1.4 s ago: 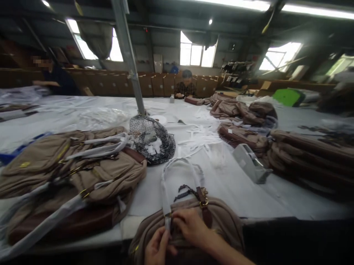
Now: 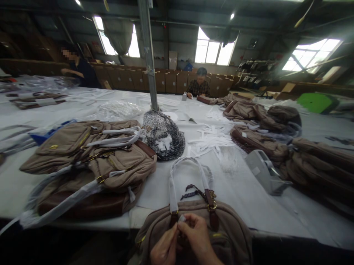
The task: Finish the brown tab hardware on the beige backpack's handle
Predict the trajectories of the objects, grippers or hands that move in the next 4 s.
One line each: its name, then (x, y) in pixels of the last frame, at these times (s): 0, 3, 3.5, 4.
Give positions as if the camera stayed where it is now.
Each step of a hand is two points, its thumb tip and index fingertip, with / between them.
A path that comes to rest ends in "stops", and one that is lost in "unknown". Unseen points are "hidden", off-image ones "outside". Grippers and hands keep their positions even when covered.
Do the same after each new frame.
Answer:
beige backpack with brown tabs: (194, 237) hidden (198, 248) (197, 241)
small white wrapping paper: hidden hidden (165, 227) (144, 228)
right hand: (179, 224)/(180, 223) (241, 175)/(236, 176) (167, 228)/(166, 234) (140, 222)/(150, 221)

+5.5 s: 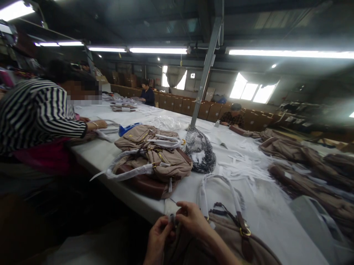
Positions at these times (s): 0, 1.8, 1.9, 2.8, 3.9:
beige backpack with brown tabs: (224, 246) hidden (222, 226) (225, 247) (233, 254)

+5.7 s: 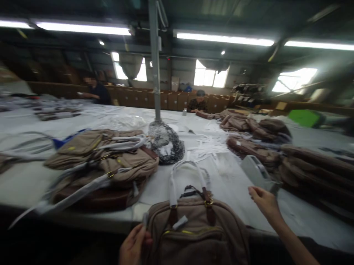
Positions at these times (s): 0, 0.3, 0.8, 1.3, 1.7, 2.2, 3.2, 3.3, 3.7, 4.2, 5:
beige backpack with brown tabs: (195, 233) (195, 237) (193, 231) (192, 230) (192, 228) (192, 228) (193, 236) (191, 235) (191, 230) (193, 234) (196, 242)
small white wrapping paper: (145, 220) (138, 227) (139, 224) (138, 224) (138, 224) (133, 229) (135, 231) (136, 233) hidden hidden (143, 251)
left hand: (145, 231)/(144, 230) (143, 232)/(145, 229) (140, 232)/(144, 228) (139, 234)/(144, 230) (138, 232)/(140, 228) (139, 231)/(142, 234) (138, 237)/(138, 231) (139, 237)/(137, 228) unknown
right hand: (246, 191)/(244, 193) (152, 230)/(148, 237) (142, 229)/(143, 236) (145, 228)/(143, 233) (144, 228)/(143, 234) (141, 222)/(143, 224) (141, 235)/(137, 237) (141, 238)/(136, 236) (140, 233)/(142, 236) (212, 185)/(206, 182) (217, 196)/(214, 199)

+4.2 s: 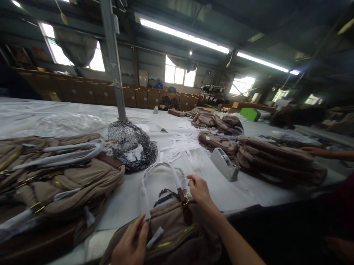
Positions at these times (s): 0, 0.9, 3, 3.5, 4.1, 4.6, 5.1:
beige backpack with brown tabs: (173, 240) (176, 249) (170, 222) (169, 226) (168, 231) (169, 236) (168, 240)
small clear plastic sleeve: hidden hidden (195, 171) (194, 173) (186, 220) (183, 233) (181, 235)
right hand: (189, 184)/(183, 181) (194, 193)/(192, 196) (193, 172)/(194, 179) (193, 170)/(194, 175) (193, 220)/(190, 227) (188, 247)/(186, 248) unknown

